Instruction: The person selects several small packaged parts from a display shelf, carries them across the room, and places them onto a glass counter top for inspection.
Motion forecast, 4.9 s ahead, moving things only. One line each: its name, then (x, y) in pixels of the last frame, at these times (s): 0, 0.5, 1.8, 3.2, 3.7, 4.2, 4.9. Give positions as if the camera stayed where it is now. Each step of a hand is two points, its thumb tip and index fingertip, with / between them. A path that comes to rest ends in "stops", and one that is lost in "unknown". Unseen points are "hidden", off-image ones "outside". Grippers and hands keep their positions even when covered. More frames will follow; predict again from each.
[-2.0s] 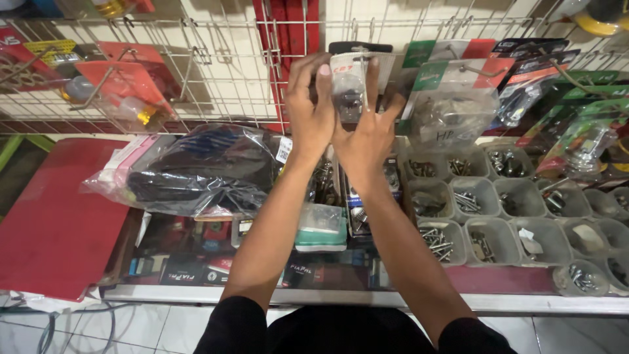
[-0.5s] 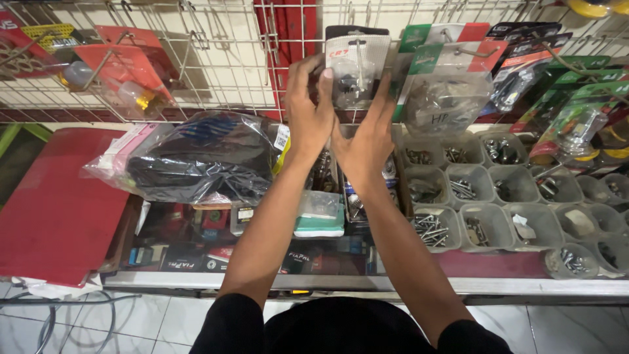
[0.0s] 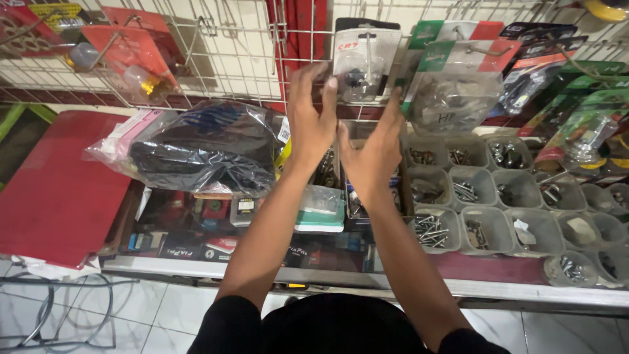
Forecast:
left hand: (331, 81)/(324, 63) (326, 166)/(318, 145) outside outside outside outside outside
right hand: (341, 124)/(400, 88) (335, 179)/(335, 148) outside outside outside outside outside

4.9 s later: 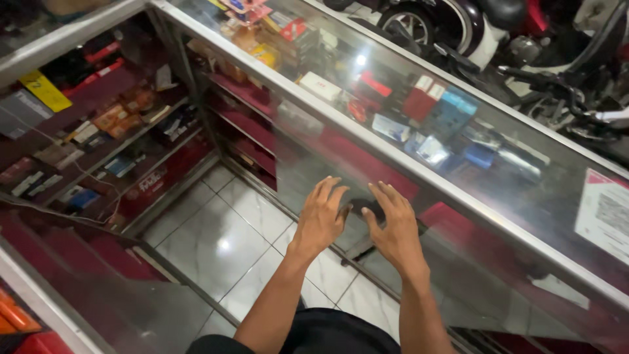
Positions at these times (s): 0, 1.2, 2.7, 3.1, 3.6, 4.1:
left hand: (347, 207)/(346, 187) (226, 114)/(219, 93) (136, 38)/(134, 21) (144, 28)/(141, 6) outside outside
right hand: (365, 210)/(372, 183) (232, 108)/(230, 85) (145, 37)/(145, 15) (152, 26)/(153, 6) outside outside

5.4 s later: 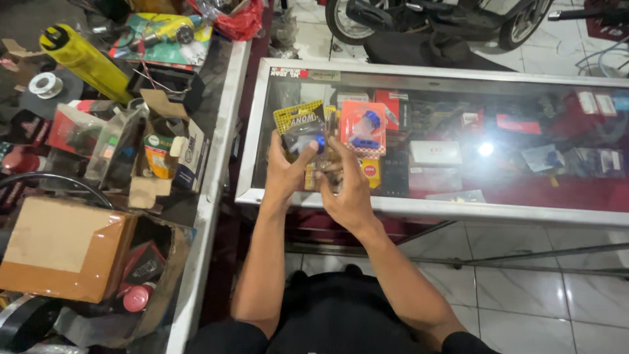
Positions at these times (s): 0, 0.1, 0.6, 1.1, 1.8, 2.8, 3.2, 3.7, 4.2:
yellow ANOM blister pack with blue part: (303, 133) (307, 143) (319, 164) (319, 168) (319, 170) (323, 166) (325, 165) (330, 161) (345, 167)
left hand: (313, 143)/(299, 129) (310, 140)/(300, 132) (315, 139)/(316, 146) (312, 142)/(312, 153) (300, 152)/(305, 153) (300, 162)/(300, 154) (300, 165)/(300, 160) (308, 168)/(307, 156) (338, 197)/(328, 151)
right hand: (318, 174)/(333, 139) (321, 175)/(339, 141) (327, 182)/(333, 148) (328, 187)/(336, 141) (320, 189)/(346, 141) (327, 182)/(350, 143) (329, 179)/(350, 141) (330, 182)/(358, 141) (348, 175)/(368, 133)

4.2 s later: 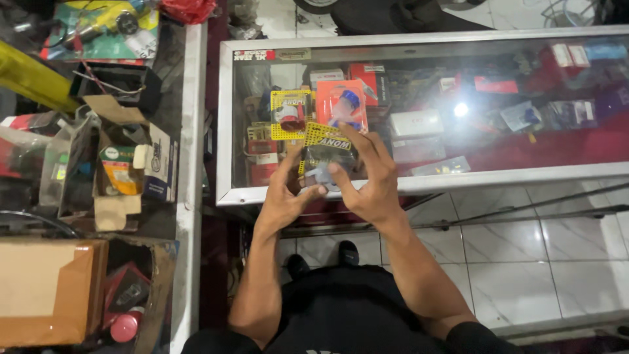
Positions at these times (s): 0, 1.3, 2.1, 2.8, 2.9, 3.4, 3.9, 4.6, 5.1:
yellow ANOM blister pack with blue part: (328, 157) (340, 157) (366, 199) (574, 294) (597, 307) outside outside outside outside
left hand: (325, 189)/(308, 142) (310, 178)/(311, 153) (340, 200)/(341, 194) (546, 282)/(560, 249) (565, 293)/(585, 261) outside outside outside outside
right hand: (333, 167)/(349, 121) (362, 168)/(354, 160) (390, 207)/(381, 201) (601, 321)/(628, 302) (621, 337)/outside outside outside outside outside

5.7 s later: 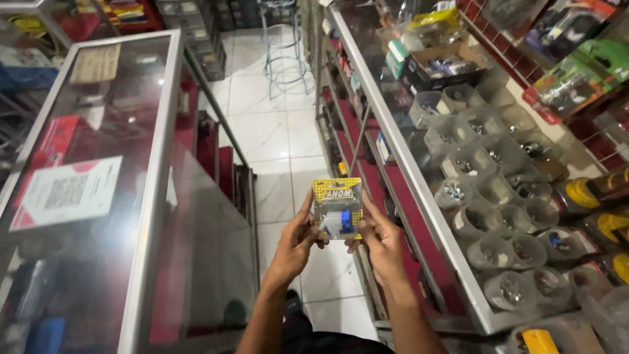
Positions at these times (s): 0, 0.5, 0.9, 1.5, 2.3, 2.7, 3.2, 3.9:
yellow ANOM blister pack with blue part: (337, 208) (306, 146) (303, 123) (334, 51) (358, 25) (356, 10) (341, 2) outside
left hand: (319, 231)/(309, 192) (290, 166)/(285, 128) (288, 141)/(285, 108) (316, 66)/(318, 34) (341, 33)/(344, 10) (338, 21)/outside (322, 11)/outside (339, 1)/outside
right hand: (357, 224)/(362, 193) (320, 155)/(329, 133) (317, 132)/(327, 113) (346, 56)/(357, 42) (371, 31)/(366, 32) (366, 16)/(363, 17) (347, 10)/(351, 6) (364, 14)/(368, 5)

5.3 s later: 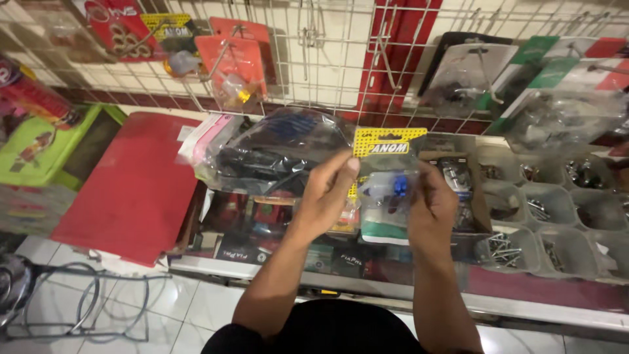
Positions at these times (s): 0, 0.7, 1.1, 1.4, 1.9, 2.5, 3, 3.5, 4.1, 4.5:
yellow ANOM blister pack with blue part: (386, 169) (396, 122) (385, 103) (379, 83) (379, 67) (387, 62) (388, 57) (387, 58) (384, 60) (382, 64)
left hand: (355, 164)/(364, 159) (389, 87)/(395, 75) (380, 72)/(382, 63) (371, 53)/(370, 43) (368, 41)/(362, 22) (373, 51)/(380, 35) (371, 48)/(377, 37) (371, 50)/(378, 34) (364, 49)/(377, 31) (361, 59)/(373, 36)
right hand: (413, 181)/(404, 165) (422, 142)/(421, 123) (410, 122)/(408, 101) (409, 103)/(412, 73) (368, 98)/(400, 54) (366, 101)/(383, 54) (371, 96)/(383, 48) (366, 103)/(385, 52) (367, 98)/(382, 49) (365, 105)/(381, 55)

